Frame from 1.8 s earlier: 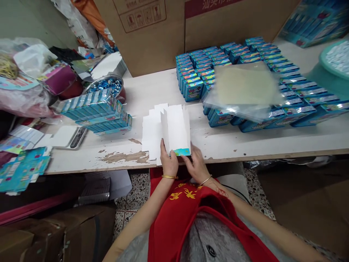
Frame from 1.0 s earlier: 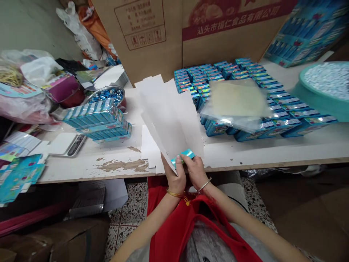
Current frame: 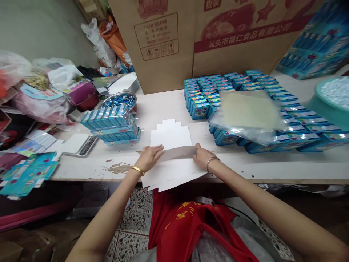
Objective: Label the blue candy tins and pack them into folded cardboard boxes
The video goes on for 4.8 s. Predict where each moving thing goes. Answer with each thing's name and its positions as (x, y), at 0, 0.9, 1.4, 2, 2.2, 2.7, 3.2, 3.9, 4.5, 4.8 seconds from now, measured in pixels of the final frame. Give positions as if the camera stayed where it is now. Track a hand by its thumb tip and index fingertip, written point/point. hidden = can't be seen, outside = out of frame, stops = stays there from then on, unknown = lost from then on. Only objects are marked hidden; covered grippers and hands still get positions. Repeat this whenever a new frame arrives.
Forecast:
white and blue cardboard tray: (174, 166) (178, 172) (177, 170) (176, 169) (176, 160) (171, 150) (174, 151) (176, 152) (175, 152) (170, 153)
left hand: (160, 151)/(162, 147) (167, 169)/(171, 158) (168, 165)/(169, 161) (168, 157)/(169, 159) (165, 153)/(168, 149) (169, 163)/(170, 165) (171, 157)/(170, 157) (170, 162)/(172, 161) (170, 162)/(173, 148) (173, 163)/(174, 160)
right hand: (196, 157)/(195, 149) (189, 158)/(183, 157) (184, 161)/(183, 157) (187, 155)/(184, 157) (188, 148)/(184, 150) (185, 139)/(181, 141) (186, 162)/(181, 150) (186, 160)/(190, 158) (184, 161)/(191, 160) (184, 157)/(183, 155)

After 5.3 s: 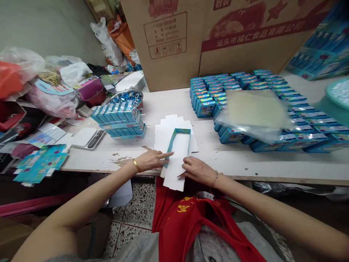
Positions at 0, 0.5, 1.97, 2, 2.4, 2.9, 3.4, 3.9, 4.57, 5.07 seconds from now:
white and blue cardboard tray: (178, 151) (183, 149) (179, 143) (180, 142) (180, 139) (195, 138) (196, 137) (198, 144) (197, 137) (197, 137)
bunch of three blue candy tins: (204, 105) (204, 105) (204, 105) (204, 105) (204, 105) (204, 96) (203, 94) (203, 123) (205, 112) (205, 112)
left hand: (163, 164)/(170, 164) (182, 173)/(178, 172) (180, 167)/(184, 166) (180, 166)/(184, 166) (186, 158)/(186, 156) (209, 108)/(204, 89) (202, 103)/(199, 80) (199, 134)/(204, 114) (202, 98)/(204, 77) (198, 98)/(201, 80)
right hand: (179, 175)/(184, 171) (195, 167)/(192, 170) (189, 166)/(185, 163) (189, 166)/(184, 160) (191, 151)/(187, 140) (204, 148)/(200, 136) (206, 146)/(203, 135) stops

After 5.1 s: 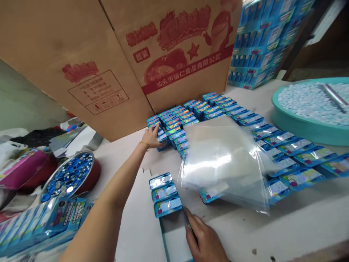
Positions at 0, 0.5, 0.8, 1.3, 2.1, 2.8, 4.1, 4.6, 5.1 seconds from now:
white and blue cardboard tray: (173, 227) (179, 236) (188, 230) (190, 232) outside outside outside outside hidden
bunch of three blue candy tins: (165, 195) (165, 195) (165, 195) (165, 195) (165, 195) (165, 195) (165, 204) (164, 227) hidden
bunch of three blue candy tins: (161, 137) (168, 181) (179, 255) (182, 248) outside outside (178, 245) outside hidden
clear plastic bag: hidden hidden hidden hidden (221, 157) (269, 205) (212, 205) (165, 231) outside
right hand: (190, 227)/(181, 205) (193, 226)/(184, 207) (193, 226)/(183, 210) (193, 231)/(184, 214) (210, 162)/(205, 158) (264, 258)/(253, 207) (198, 247)/(189, 218) outside/(184, 261) unknown

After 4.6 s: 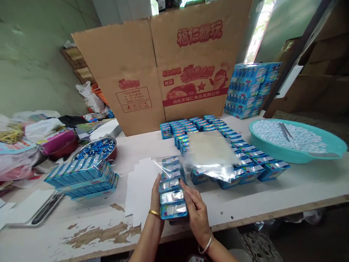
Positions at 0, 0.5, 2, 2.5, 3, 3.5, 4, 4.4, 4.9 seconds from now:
white and blue cardboard tray: (174, 195) hidden (141, 251) (144, 232) (141, 234) stops
bunch of three blue candy tins: (171, 170) hidden (141, 214) (147, 203) (142, 205) stops
bunch of three blue candy tins: (173, 199) hidden outside (139, 250) (133, 253) stops
clear plastic bag: (172, 169) (160, 154) (152, 187) (153, 179) (151, 179) (145, 175) (144, 184) (145, 184) (146, 180)
right hand: (184, 194)/(179, 184) (181, 155)/(176, 144) (152, 197)/(148, 201) (157, 187)/(153, 190) (160, 190)/(158, 193) (155, 189)/(156, 194) (155, 198)/(155, 202) (156, 201)/(153, 203) (156, 207)/(153, 210)

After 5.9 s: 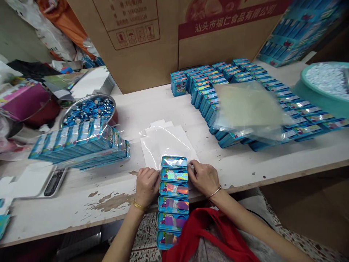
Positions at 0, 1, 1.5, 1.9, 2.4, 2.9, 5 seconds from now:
white and blue cardboard tray: (174, 201) (174, 201) (176, 217) (174, 235) (189, 203) (191, 201) (54, 142)
bunch of three blue candy tins: (174, 175) (174, 175) (168, 194) (154, 224) (172, 208) (174, 205) (14, 127)
bunch of three blue candy tins: (173, 222) (173, 222) (181, 245) (187, 257) (209, 192) (211, 193) (63, 115)
clear plastic bag: (166, 148) (165, 151) (161, 177) (169, 226) (186, 193) (188, 193) (41, 123)
left hand: (159, 174)/(158, 182) (154, 184)/(154, 190) (163, 239)/(163, 245) unknown
right hand: (189, 164)/(190, 167) (188, 176)/(190, 182) (207, 214)/(212, 223) (221, 227)/(232, 234) (225, 190)/(228, 192) (229, 198)/(235, 202) (117, 137)/(126, 133)

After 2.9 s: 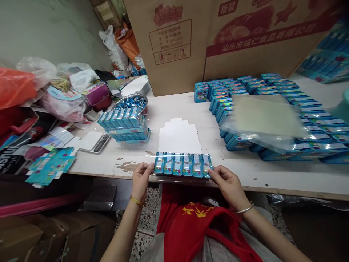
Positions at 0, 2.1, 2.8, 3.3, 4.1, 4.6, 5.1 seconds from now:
white and blue cardboard tray: (183, 171) (111, 114) stops
bunch of three blue candy tins: (168, 164) (98, 102) stops
bunch of three blue candy tins: (197, 165) (120, 98) stops
clear plastic bag: (182, 164) (109, 101) stops
white and blue cardboard tray: (179, 139) (179, 139) (177, 145) (180, 141) (191, 161) (195, 153) (199, 152)
left hand: (154, 164)/(150, 172) (80, 105)/(66, 101) (177, 172)/(180, 162) unknown
right hand: (208, 170)/(216, 179) (144, 113)/(150, 114) (192, 156)/(189, 146) (202, 158)/(194, 147) (214, 184)/(210, 182) (210, 180)/(206, 180) (214, 188)/(203, 178)

